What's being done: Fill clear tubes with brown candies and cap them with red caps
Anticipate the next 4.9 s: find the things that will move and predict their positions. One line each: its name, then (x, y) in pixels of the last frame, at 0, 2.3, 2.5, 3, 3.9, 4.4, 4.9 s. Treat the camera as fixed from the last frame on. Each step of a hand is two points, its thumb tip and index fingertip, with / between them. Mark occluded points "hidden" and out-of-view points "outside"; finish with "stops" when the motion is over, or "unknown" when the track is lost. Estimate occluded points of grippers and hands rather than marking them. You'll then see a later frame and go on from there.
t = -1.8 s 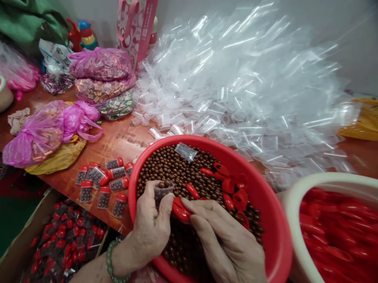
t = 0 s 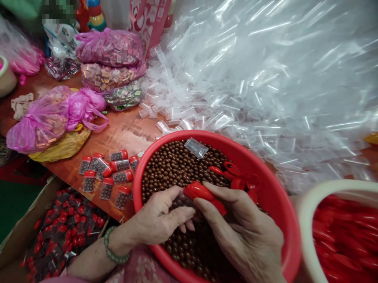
clear plastic tube: (184, 204) (181, 228) (150, 210) (106, 185) stops
red plastic cap: (198, 192) (185, 207) (132, 188) (114, 180) stops
clear plastic tube: (196, 149) (196, 149) (196, 149) (196, 149) (191, 167) (201, 194) (194, 192)
left hand: (198, 211)/(200, 212) (194, 217)/(185, 233) (130, 191)/(134, 188) (164, 184)/(166, 170) (189, 203)/(175, 168) (197, 195)/(206, 179) (195, 196)/(202, 191)
right hand: (198, 199)/(198, 190) (173, 238)/(179, 202) (165, 228)/(165, 192) (195, 161)/(200, 154) (183, 172)/(192, 175) (183, 181)/(192, 194) (217, 188)/(208, 178)

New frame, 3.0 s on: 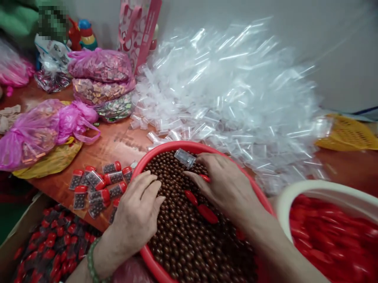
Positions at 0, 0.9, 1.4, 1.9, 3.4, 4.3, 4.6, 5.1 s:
clear plastic tube: (185, 158) (182, 177) (193, 205) (186, 204) hidden (194, 208) (201, 208) (201, 208)
red plastic cap: (207, 213) (207, 213) (207, 213) (207, 213) (225, 205) (237, 200) (251, 210) (234, 216)
left hand: (158, 198)/(160, 184) (184, 215)/(168, 179) (190, 206)/(197, 191) (189, 208)/(194, 203) (180, 192)/(179, 195) (191, 213)/(203, 220) (209, 225)/(216, 216) (212, 225)/(212, 219)
right hand: (186, 171)/(190, 164) (175, 183)/(184, 185) (176, 193)/(185, 205) (208, 198)/(199, 188) (212, 206)/(198, 192) (228, 200)/(215, 187) (237, 211)/(220, 193) (207, 236)/(203, 196)

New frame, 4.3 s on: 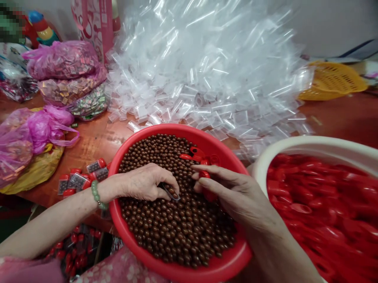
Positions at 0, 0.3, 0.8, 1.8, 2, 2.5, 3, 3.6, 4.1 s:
clear plastic tube: (171, 191) (172, 190) (168, 191) (161, 196) (158, 188) (159, 190) (159, 188) (157, 183) (158, 179)
red plastic cap: (205, 176) (212, 184) (201, 193) (186, 204) (183, 196) (181, 190) (163, 183) (174, 186) (194, 187)
left hand: (168, 196)/(178, 201) (178, 205)/(185, 196) (177, 205)/(176, 200) (169, 197)/(171, 197) (172, 194)/(166, 194) (167, 198)/(162, 195) (167, 196)/(170, 191) (167, 194)/(162, 187) (168, 192)/(166, 184)
right hand: (197, 177)/(190, 166) (200, 187)/(189, 172) (174, 216)/(162, 181) (179, 202)/(178, 207) (175, 194)/(178, 204) (164, 192)/(158, 190) (150, 185)/(150, 188) (158, 182)/(155, 179) (175, 183)/(170, 176)

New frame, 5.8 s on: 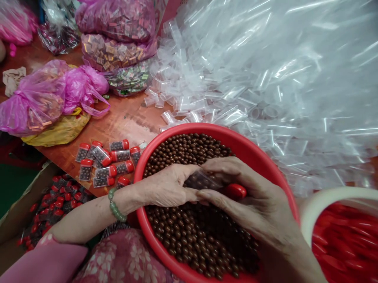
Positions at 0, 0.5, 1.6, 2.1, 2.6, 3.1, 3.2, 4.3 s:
clear plastic tube: (202, 181) (195, 178) (198, 178) (201, 183) (198, 180) (201, 185) (199, 185) (202, 188)
red plastic cap: (236, 191) (233, 200) (272, 197) (243, 193) (221, 195) (251, 176) (248, 169) (217, 200)
left hand: (222, 206)/(214, 193) (210, 197)/(210, 183) (210, 207)/(220, 176) (253, 216)/(214, 184) (239, 202)/(220, 186) (215, 174)/(226, 180) (205, 160)/(227, 182) (243, 206)/(220, 201)
right hand: (199, 190)/(202, 177) (202, 200)/(196, 164) (290, 166)/(249, 162) (317, 179)/(258, 182) (210, 196)/(206, 165) (243, 178)/(240, 164) (246, 171)/(239, 155) (231, 189)/(229, 173)

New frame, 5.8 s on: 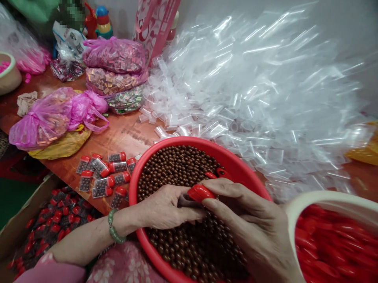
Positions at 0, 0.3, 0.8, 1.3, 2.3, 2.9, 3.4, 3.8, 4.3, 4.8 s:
clear plastic tube: (188, 201) (187, 203) (189, 200) (189, 201) (192, 204) (190, 203) (185, 198) (186, 197) (191, 220) hidden
red plastic cap: (201, 193) (198, 194) (199, 192) (198, 193) (198, 197) (194, 194) (189, 191) (189, 189) (194, 202) hidden
left hand: (212, 217)/(207, 218) (215, 223)/(203, 221) (213, 221)/(200, 218) (229, 243)/(197, 219) (217, 235)/(200, 226) (210, 228)/(203, 223) (215, 230)/(190, 214) (219, 228)/(198, 213) (188, 186)/(196, 213) (161, 218)/(166, 226)
right hand: (202, 196)/(200, 191) (201, 198)/(201, 193) (201, 196)/(203, 191) (201, 197)/(203, 191) (199, 202)/(203, 195) (195, 200)/(198, 196) (180, 229)/(188, 187) (178, 207)/(182, 183) (180, 224)/(190, 193) (165, 247)/(149, 224)

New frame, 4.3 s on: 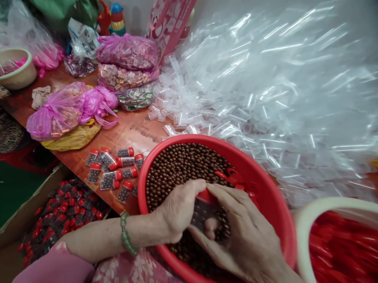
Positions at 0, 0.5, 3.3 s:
left hand: (200, 181)/(207, 206) (174, 207)/(177, 216) (230, 114)/(232, 91)
right hand: (190, 216)/(203, 185) (175, 236)/(161, 212) (227, 125)/(228, 107)

